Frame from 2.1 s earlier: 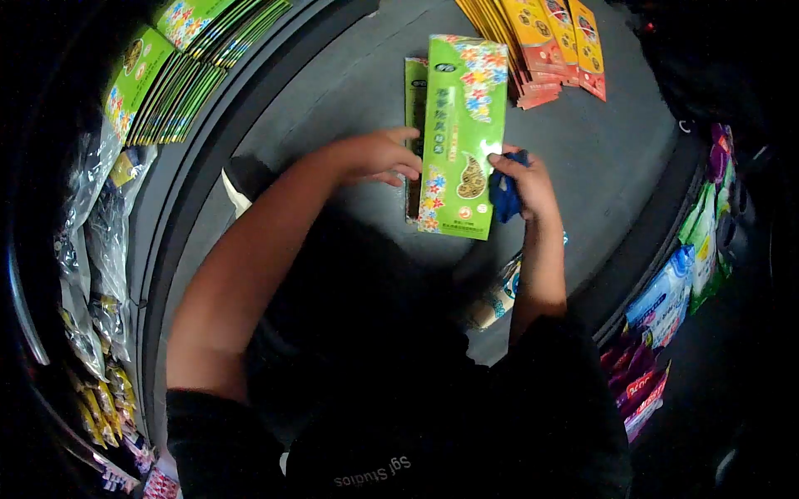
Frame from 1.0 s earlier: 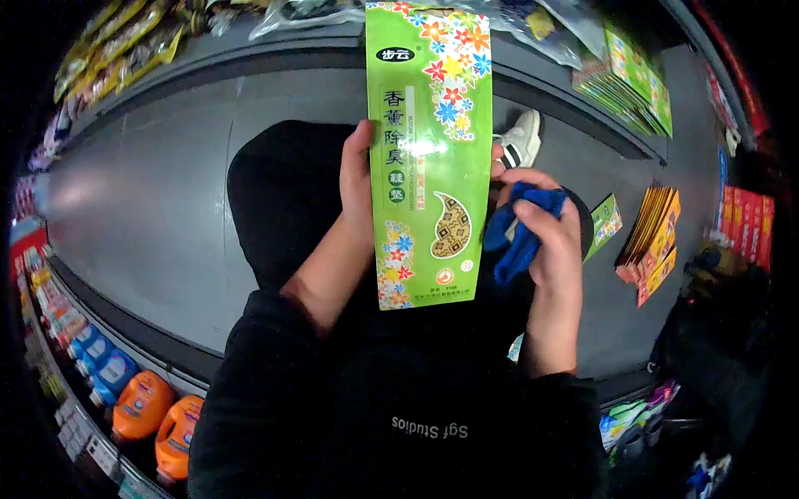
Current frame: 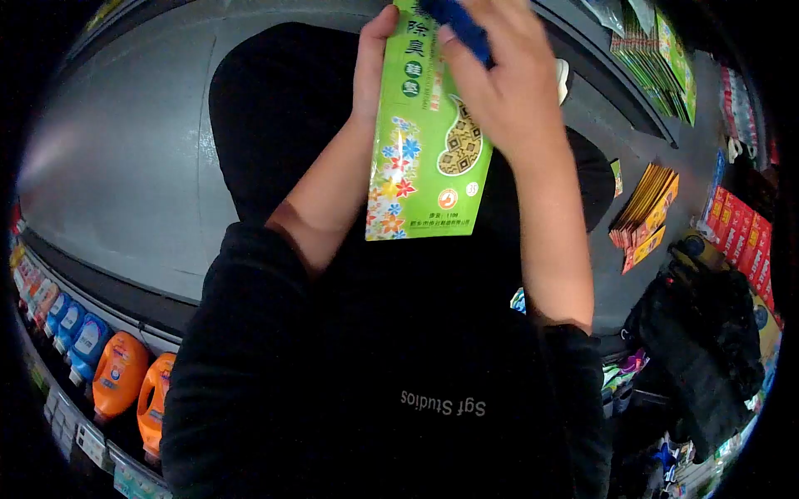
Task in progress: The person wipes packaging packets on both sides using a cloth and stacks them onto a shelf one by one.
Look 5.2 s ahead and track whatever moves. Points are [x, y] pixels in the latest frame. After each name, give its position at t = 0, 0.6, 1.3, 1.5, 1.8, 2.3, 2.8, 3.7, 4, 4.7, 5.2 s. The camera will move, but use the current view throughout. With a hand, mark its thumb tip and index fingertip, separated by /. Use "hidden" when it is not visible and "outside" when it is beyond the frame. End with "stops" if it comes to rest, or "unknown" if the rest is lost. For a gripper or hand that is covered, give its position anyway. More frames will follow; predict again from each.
green floral insole packet: [434, 85] [413, 73] [398, 59] [391, 53] [424, 43] [420, 51] [430, 56] [443, 46] [452, 33] [504, 60] [528, 104]
blue cloth: [459, 25] [412, 230] [395, 172] [428, 201] [446, 168] [471, 164] [500, 161] [447, 184] [499, 164] [550, 188] [555, 163]
left hand: [383, 12]/[450, 1] [334, 6]/outside [324, 11]/outside [301, 12]/outside [356, 20]/[452, 10] [344, 26]/[463, 1] [346, 15]/outside [383, 46]/[488, 34] [383, 48]/[498, 33] [477, 102]/[477, 65] [499, 140]/[500, 90]
right hand: [457, 43]/outside [430, 261]/[409, 232] [394, 207]/[357, 171] [426, 223]/[406, 194] [441, 180]/[426, 147] [463, 177]/[457, 127] [504, 183]/[507, 118] [444, 199]/[424, 141] [504, 175]/[499, 119] [536, 172]/[559, 142] [553, 166]/[564, 131]

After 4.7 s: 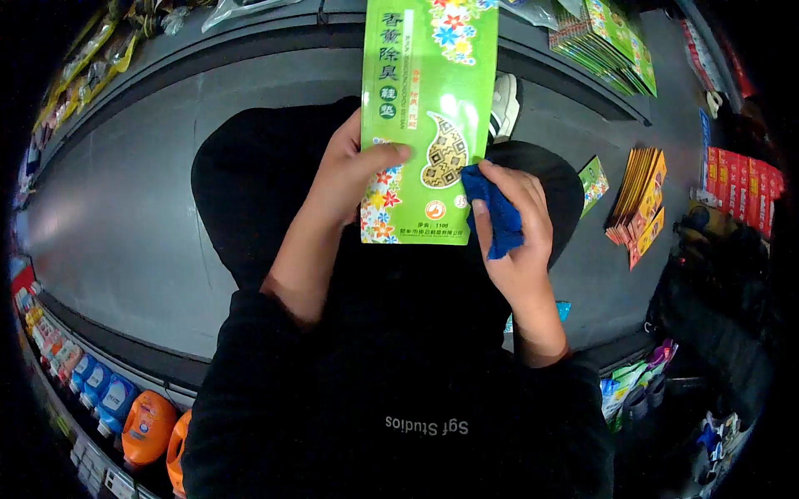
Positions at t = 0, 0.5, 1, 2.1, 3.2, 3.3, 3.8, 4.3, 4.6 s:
green floral insole packet: [426, 100] [459, 134] [470, 137] [478, 170] [447, 201] [443, 198] [443, 222] [469, 231] [463, 221]
blue cloth: [494, 210] [496, 183] [504, 216] [479, 130] [557, 153] [589, 145] [429, 195] [494, 138] [473, 212]
left hand: [407, 148]/[406, 111] [437, 177]/[433, 128] [446, 185]/[445, 135] [452, 213]/[459, 168] [445, 169]/[438, 126] [447, 169]/[438, 121] [452, 203]/[445, 127] [479, 216]/[480, 153] [459, 213]/[463, 125]
right hand: [479, 198]/[489, 162] [498, 187]/[493, 150] [498, 220]/[501, 181] [485, 148]/[474, 98] [530, 133]/[532, 131] [568, 131]/[572, 120] [448, 203]/[425, 165] [510, 157]/[492, 94] [470, 234]/[467, 175]

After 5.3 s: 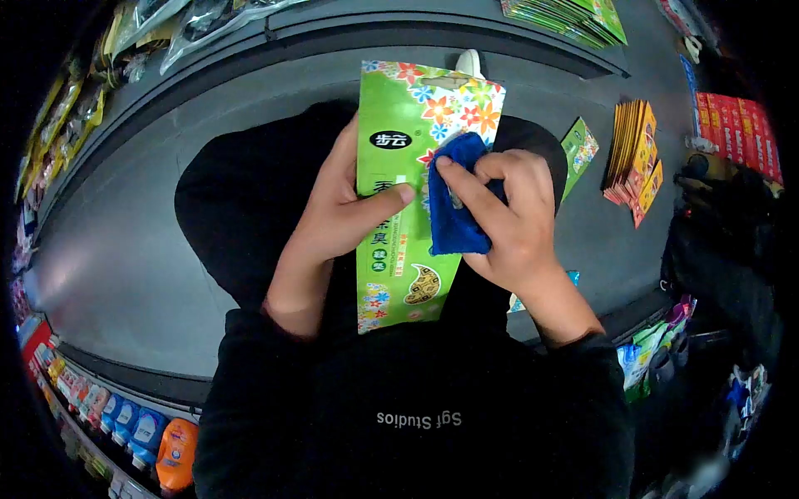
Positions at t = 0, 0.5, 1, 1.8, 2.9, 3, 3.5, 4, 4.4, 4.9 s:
green floral insole packet: [418, 203] [420, 207] [424, 201] [381, 163] [388, 175] [378, 171] [375, 179] [386, 183] [396, 186] [385, 194]
blue cloth: [456, 200] [485, 185] [504, 205] [538, 93] [361, 203] [358, 256] [400, 165] [491, 129] [468, 160] [487, 122]
left hand: [410, 195]/[392, 106] [411, 197]/[388, 108] [421, 185]/[384, 95] [311, 169]/[422, 105] [306, 147]/[380, 115] [299, 134]/[397, 106] [304, 139]/[376, 116] [322, 133]/[417, 116] [333, 135]/[427, 125] [315, 141]/[405, 124]
right hand: [460, 218]/[444, 171] [485, 201]/[473, 148] [461, 210]/[457, 194] [550, 74]/[539, 43] [386, 214]/[356, 171] [381, 264]/[342, 230] [408, 188]/[388, 135] [504, 143]/[482, 82] [472, 182]/[452, 131] [485, 128]/[470, 77]

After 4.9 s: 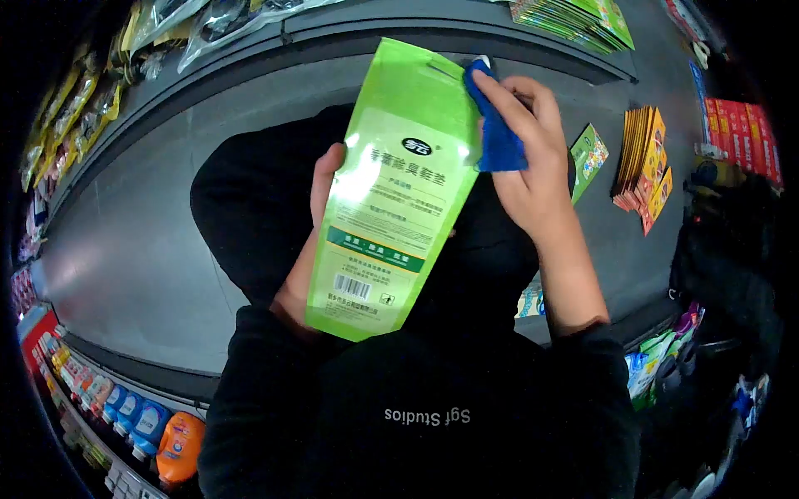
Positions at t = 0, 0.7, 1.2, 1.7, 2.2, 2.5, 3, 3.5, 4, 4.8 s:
green floral insole packet: [397, 193] [385, 187] [381, 183] [374, 172] [369, 166] [365, 165] [366, 163] [357, 159] [341, 160] [327, 118]
blue cloth: [496, 125] [430, 256] [380, 256] [352, 289] [348, 281] [357, 245] [393, 207] [383, 233] [443, 232] [353, 233]
left hand: [330, 140]/[417, 126] [341, 125]/[426, 112] [338, 128]/[407, 107] [322, 125]/[389, 106] [308, 118]/[378, 96] [306, 115]/[389, 97] [301, 120]/[363, 92] [293, 125]/[363, 96] [272, 119]/[364, 71] [285, 154]/[360, 81]
right hand: [493, 130]/[479, 81] [444, 255]/[407, 211] [398, 261]/[352, 229] [366, 292]/[324, 273] [362, 289]/[321, 274] [367, 255]/[343, 228] [392, 218]/[359, 179] [398, 246]/[362, 210] [415, 241]/[410, 229] [360, 262]/[341, 219]

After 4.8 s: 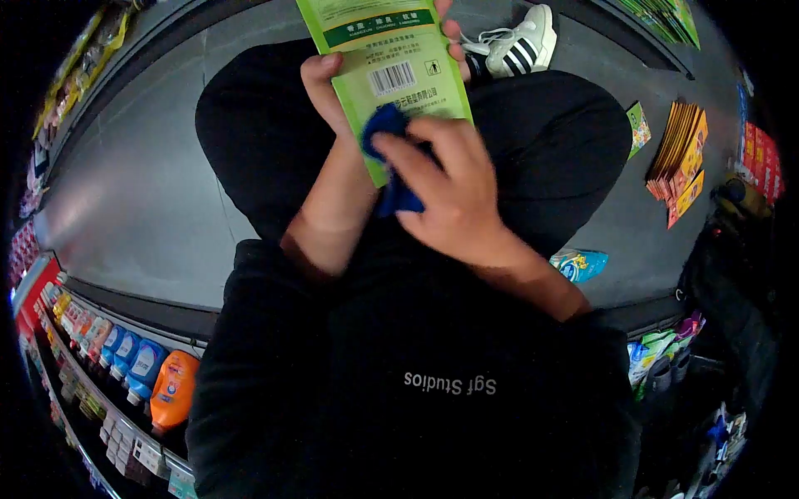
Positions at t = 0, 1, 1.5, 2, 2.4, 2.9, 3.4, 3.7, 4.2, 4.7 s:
green floral insole packet: [381, 20] [574, 14] [689, 45] hidden hidden hidden hidden hidden hidden hidden
green floral insole packet: [637, 130] [637, 130] [637, 130] [637, 130] [637, 130] [637, 130] [637, 130] [630, 152] [635, 141] [683, 134]
blue cloth: [392, 160] [594, 205] [657, 154] [681, 21] [670, 15] [682, 36] [614, 199] [595, 185] [602, 161] [678, 192]
left hand: [323, 53]/outside [546, 36]/outside [659, 85]/[644, 43] unknown
right hand: [395, 195]/[382, 140] [602, 172]/[608, 148] [678, 135]/[677, 118] unknown

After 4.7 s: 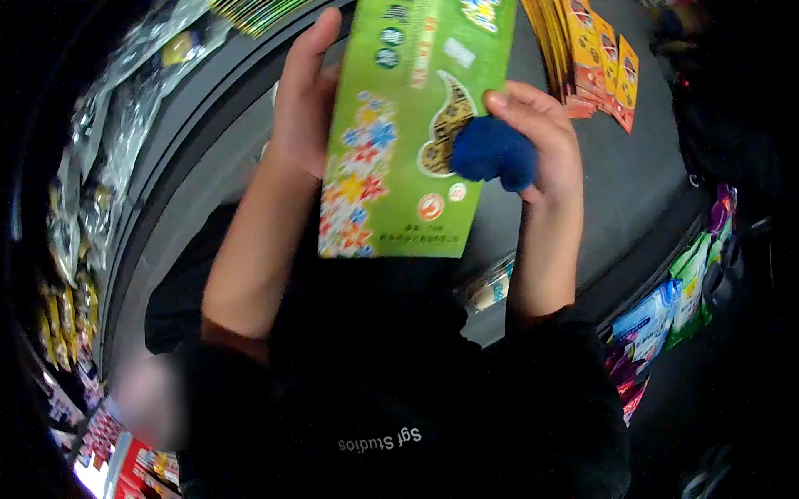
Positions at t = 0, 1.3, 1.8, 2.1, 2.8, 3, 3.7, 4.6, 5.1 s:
green floral insole packet: [419, 75] [139, 295] [145, 283] [146, 279] [147, 274] [145, 275] [150, 275] stops
blue cloth: [494, 152] [184, 343] [179, 323] [187, 345] [217, 275] [210, 297] [228, 314] [246, 306] [204, 335]
left hand: [324, 11]/[418, 24] [136, 350]/[112, 304] [135, 342]/[115, 287] [132, 342]/[114, 282] [127, 348]/[107, 277] [133, 343]/[108, 277] [124, 345]/[106, 279] [122, 345]/[108, 270] [130, 343]/[113, 270]
right hand: [492, 96]/[470, 87] [216, 353]/[185, 359] [213, 335]/[182, 340] [217, 357]/[193, 359] [191, 264]/[191, 229] [196, 300]/[193, 270] [210, 311]/[213, 296] [239, 316]/[233, 294] [233, 345]/[190, 332]

